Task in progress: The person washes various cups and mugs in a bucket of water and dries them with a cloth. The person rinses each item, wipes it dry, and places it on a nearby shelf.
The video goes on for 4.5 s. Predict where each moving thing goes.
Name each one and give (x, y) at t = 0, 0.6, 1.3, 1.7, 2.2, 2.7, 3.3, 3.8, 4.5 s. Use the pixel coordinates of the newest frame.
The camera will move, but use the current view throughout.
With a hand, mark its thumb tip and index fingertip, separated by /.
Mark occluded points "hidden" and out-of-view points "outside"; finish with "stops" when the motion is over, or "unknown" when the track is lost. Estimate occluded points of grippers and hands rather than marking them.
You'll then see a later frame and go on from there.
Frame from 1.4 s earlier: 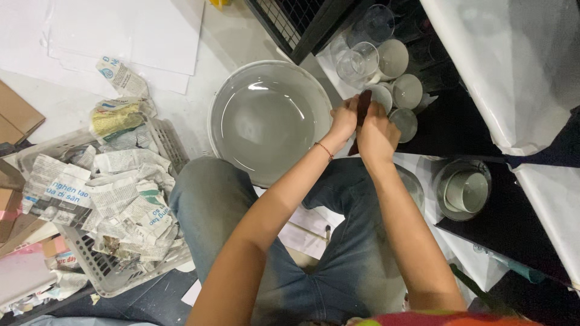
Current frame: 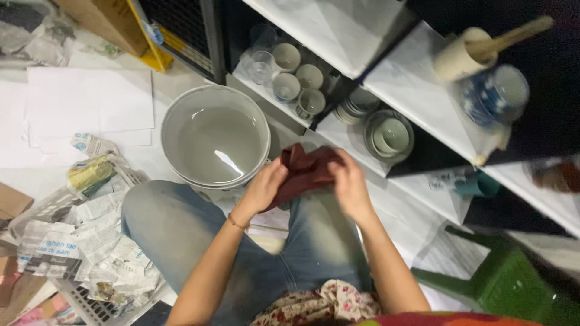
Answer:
maroon cloth: (306, 171) (336, 197) (310, 195) stops
small brown ceramic cup: (560, 177) (560, 177) (560, 177) (560, 177) (556, 177) (541, 192) (415, 264) (213, 139) (210, 135)
left hand: (289, 171)/(290, 159) (313, 205)/(319, 178) (457, 229)/(470, 209) (459, 171)/(499, 140) (460, 168)/(509, 136) (476, 174)/(501, 139) (370, 238)/(375, 202) (215, 124)/(230, 123) (213, 130)/(217, 133)
right hand: (334, 163)/(330, 148) (358, 208)/(357, 200) (453, 223)/(453, 214) (514, 197)/(531, 186) (520, 186)/(560, 170) (500, 186)/(511, 182) (392, 253)/(398, 238) (228, 152)/(222, 137) (212, 142)/(211, 139)

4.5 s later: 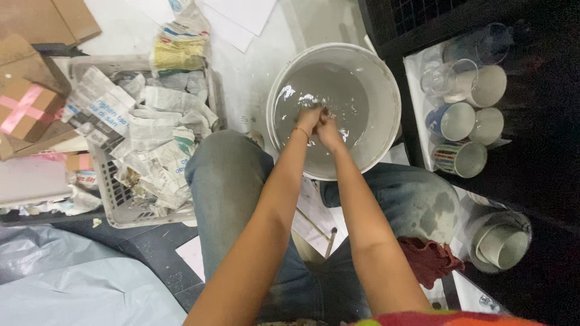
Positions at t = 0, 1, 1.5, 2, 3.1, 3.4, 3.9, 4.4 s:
maroon cloth: (428, 259) (428, 259) (428, 259) (428, 259) (377, 147) (303, 134) (310, 111) (325, 116)
small brown ceramic cup: (323, 115) (325, 122) (325, 113) (329, 112) (330, 155) hidden hidden hidden
left hand: (321, 99)/(320, 103) (327, 118)/(322, 106) (330, 120)/(313, 100) (324, 105)/(322, 97) (333, 118)/(345, 117) (302, 117)/(320, 102) (332, 115)/(332, 110) (340, 111)/(346, 90)
right hand: (310, 111)/(308, 103) (321, 127)/(324, 117) (326, 123)/(324, 127) (329, 110)/(333, 113) (416, 215)/(435, 215) (322, 168)/(318, 145) (315, 146)/(320, 131) (352, 121)/(335, 115)

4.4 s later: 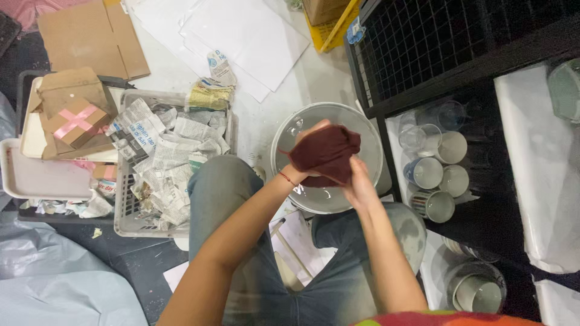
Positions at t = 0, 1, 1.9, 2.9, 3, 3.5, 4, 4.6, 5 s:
maroon cloth: (326, 154) (348, 155) (344, 124) (349, 169) (355, 158) (354, 137) (368, 135) (348, 149) (358, 155)
small brown ceramic cup: hidden (334, 160) hidden hidden hidden (337, 158) (336, 137) (338, 133) (349, 139)
left hand: (341, 145)/(347, 131) (336, 140)/(350, 127) (322, 146)/(317, 134) (336, 167)/(340, 159) (329, 159)/(339, 150) (326, 158)/(333, 143) (331, 147)/(334, 136) (336, 145)/(324, 133) (344, 135)/(335, 155)
right hand: (348, 157)/(335, 150) (337, 159)/(343, 132) (327, 157)/(323, 138) (357, 141)/(352, 143) (378, 136)/(368, 141) (350, 137)/(351, 136) (387, 144)/(363, 124) (354, 145)/(358, 127) (362, 159)/(371, 143)

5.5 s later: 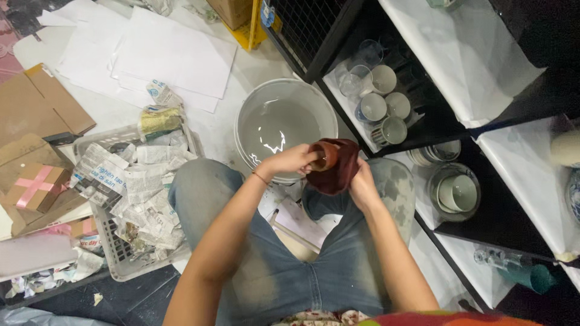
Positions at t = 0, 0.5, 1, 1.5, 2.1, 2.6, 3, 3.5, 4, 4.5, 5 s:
maroon cloth: (337, 169) (339, 173) (352, 142) (353, 138) (353, 134) (360, 172) (379, 218) (334, 202) stops
small brown ceramic cup: (323, 156) (343, 122) (375, 106) (373, 98) (369, 99) (318, 90) stops
left hand: (323, 156)/(322, 164) (338, 121)/(325, 118) (372, 107)/(350, 99) (369, 102)/(354, 97) (358, 104)/(353, 100) (362, 138)/(348, 143) (368, 204)/(360, 174) (395, 269)/(406, 257) (398, 252)/(419, 230) (413, 240)/(435, 217) (419, 192)/(416, 191)
right hand: (342, 161)/(337, 154) (347, 170)/(363, 143) (354, 136)/(376, 109) (356, 128)/(372, 109) (357, 126)/(373, 104) (362, 186)/(380, 161) (399, 232)/(414, 213) (404, 266)/(413, 259) (425, 267)/(446, 265) (442, 253)/(472, 252) (437, 255)/(458, 253)

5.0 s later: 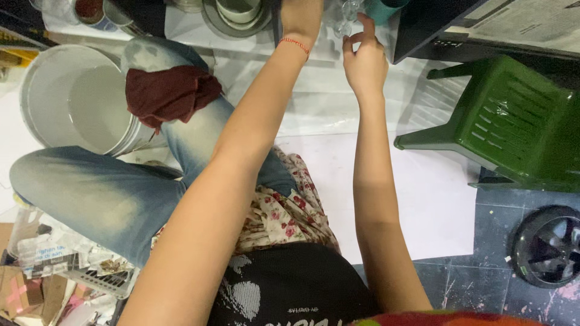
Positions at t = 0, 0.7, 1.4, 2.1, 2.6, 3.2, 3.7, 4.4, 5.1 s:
clear ribbed drinking glass: (310, 10) (318, 30) (101, 186) (48, 103) (92, 95) (111, 114) (100, 116) (102, 119) (106, 118)
left hand: (312, 0)/(312, 2) (328, 55)/(334, 39) (291, 129)/(288, 109) (107, 73)/(115, 78) (149, 90)/(164, 104) (165, 112)/(183, 120) (161, 112)/(178, 110) (155, 115)/(163, 108) (150, 107)/(158, 109)
right hand: (348, 39)/(362, 16) (323, 61)/(355, 22) (302, 127)/(318, 89) (130, 98)/(130, 82) (169, 91)/(185, 75) (164, 97)/(181, 94) (169, 115)/(172, 116) (175, 111)/(183, 114) (195, 112)/(198, 111)

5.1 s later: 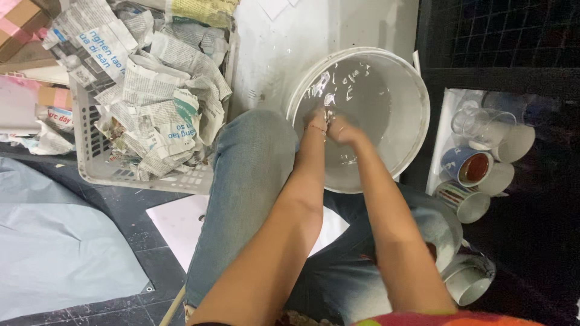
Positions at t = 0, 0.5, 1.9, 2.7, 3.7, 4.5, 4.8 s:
maroon cloth: (429, 254) (429, 254) (429, 254) (445, 204) (465, 156) (347, 111) (366, 122)
clear ribbed drinking glass: (330, 114) (349, 109) (399, 155) (408, 180) (395, 136) (377, 112) (366, 102)
left hand: (330, 90)/(327, 91) (340, 78)/(315, 75) (401, 173)/(420, 148) (421, 200)/(431, 173) (420, 153)/(407, 122) (370, 126)/(401, 105) (394, 159)/(408, 125)
right hand: (325, 127)/(325, 123) (356, 115)/(345, 116) (379, 196)/(384, 177) outside (565, 214)/(564, 190) (409, 146)/(399, 122) (444, 180)/(421, 149)

